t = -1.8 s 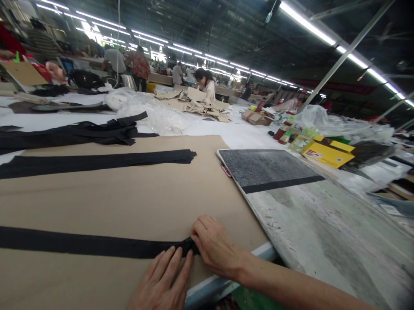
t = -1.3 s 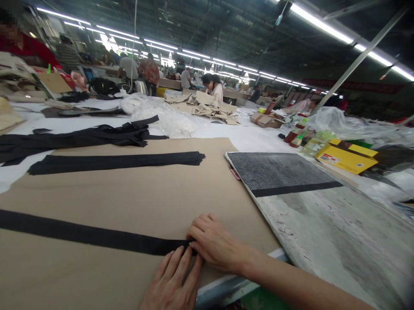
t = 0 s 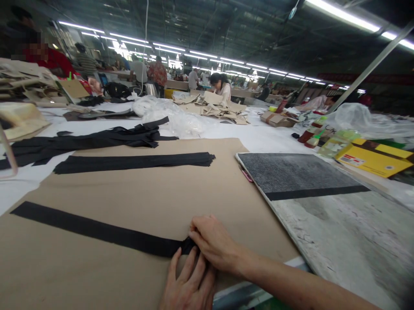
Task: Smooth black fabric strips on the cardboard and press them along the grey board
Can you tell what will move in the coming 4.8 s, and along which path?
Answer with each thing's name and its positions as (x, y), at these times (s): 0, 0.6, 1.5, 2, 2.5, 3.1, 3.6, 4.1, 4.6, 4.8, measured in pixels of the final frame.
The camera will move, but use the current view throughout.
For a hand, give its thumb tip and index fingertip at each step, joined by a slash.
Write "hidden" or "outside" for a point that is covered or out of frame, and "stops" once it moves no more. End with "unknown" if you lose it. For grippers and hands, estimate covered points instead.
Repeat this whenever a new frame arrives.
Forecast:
black fabric strip: (107, 232) (101, 232) (125, 236) (134, 239) (141, 240) (149, 242) (146, 241) (124, 239) (130, 243) (137, 249)
left hand: (214, 279)/(218, 263) (194, 277)/(205, 264) (159, 256)/(185, 240) (161, 255)/(192, 241) (171, 255)/(194, 243) (187, 251)/(214, 240) (191, 254)/(216, 240) (159, 257)/(175, 239) (206, 245)/(206, 233) (206, 249)/(205, 245)
right hand: (193, 231)/(195, 236) (196, 245)/(195, 246) (208, 246)/(208, 248) (217, 248)/(216, 247) (225, 247)/(224, 246) (233, 250)/(228, 245) (237, 246)/(226, 233) (231, 256)/(222, 243) (235, 257)/(226, 237) (229, 259)/(226, 238)

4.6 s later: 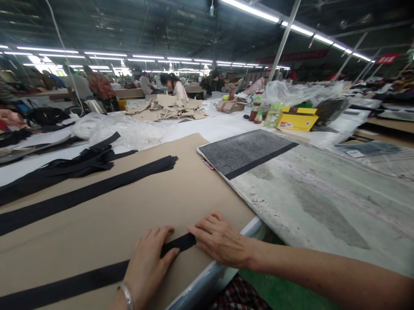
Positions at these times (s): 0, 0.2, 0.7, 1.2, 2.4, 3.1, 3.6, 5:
black fabric strip: (74, 285) (85, 287) (90, 283) (85, 294) (92, 294) (106, 291) (112, 265) (112, 262)
left hand: (173, 245)/(173, 233) (174, 248)/(172, 246) (175, 263)/(174, 263) (174, 250)/(171, 238) (172, 255)/(178, 245) (183, 260)/(185, 243) (195, 284)/(204, 265) (201, 276)/(208, 257)
right hand: (198, 243)/(188, 229) (193, 247)/(189, 230) (192, 251)/(192, 247) (181, 243)/(182, 241) (185, 249)/(178, 255) (194, 240)/(195, 243) (217, 248)/(217, 254) (207, 238)/(207, 240)

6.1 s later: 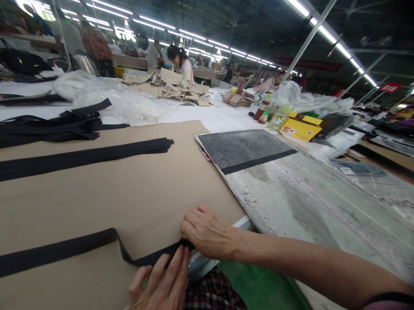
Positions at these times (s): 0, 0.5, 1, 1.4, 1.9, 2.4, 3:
black fabric strip: (78, 245) (82, 246) (82, 245) (84, 245) (81, 248) (84, 244) (87, 244)
left hand: (186, 270)/(190, 252) (185, 271)/(190, 252) (184, 269)/(193, 251) (183, 269)/(193, 253) (180, 269)/(191, 250) (169, 267)/(179, 244) (165, 260)/(183, 239)
right hand: (186, 232)/(189, 233) (190, 252)/(185, 238) (191, 239)/(196, 237) (187, 234)/(191, 230) (190, 248)/(183, 239) (194, 239)/(191, 239) (201, 238)/(192, 239)

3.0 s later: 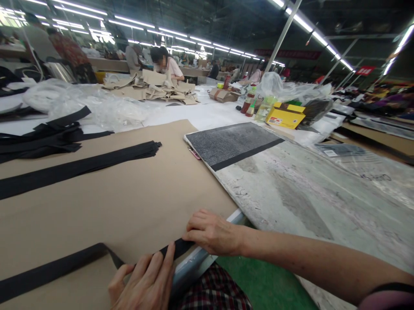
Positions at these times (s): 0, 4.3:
black fabric strip with grey edge: (250, 153) (255, 146)
left hand: (157, 266)/(174, 242) (164, 175)/(170, 167)
right hand: (193, 239)/(184, 240) (220, 171)/(216, 167)

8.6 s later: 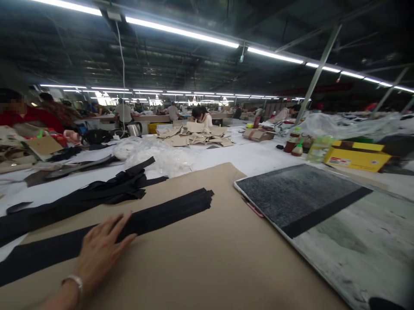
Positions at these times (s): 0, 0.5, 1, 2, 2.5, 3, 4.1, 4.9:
left hand: (126, 231)/(125, 212) (172, 211)/(174, 200) (148, 226)/(149, 221) unknown

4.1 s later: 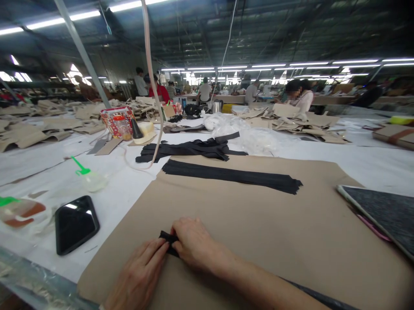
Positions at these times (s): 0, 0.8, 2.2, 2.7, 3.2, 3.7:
black fabric strip with grey edge: (288, 283) (263, 273) (261, 274) (291, 287) (302, 289) (309, 295)
left hand: (162, 262)/(172, 244) (160, 261)/(166, 240) (151, 257)/(161, 237) (155, 254)/(165, 236) (162, 254)/(173, 237) (166, 258)/(179, 238)
right hand: (176, 242)/(173, 237) (175, 238)/(168, 236) (173, 245)/(161, 229) (184, 249)/(183, 250) (189, 254)/(186, 251) (203, 260)/(201, 257)

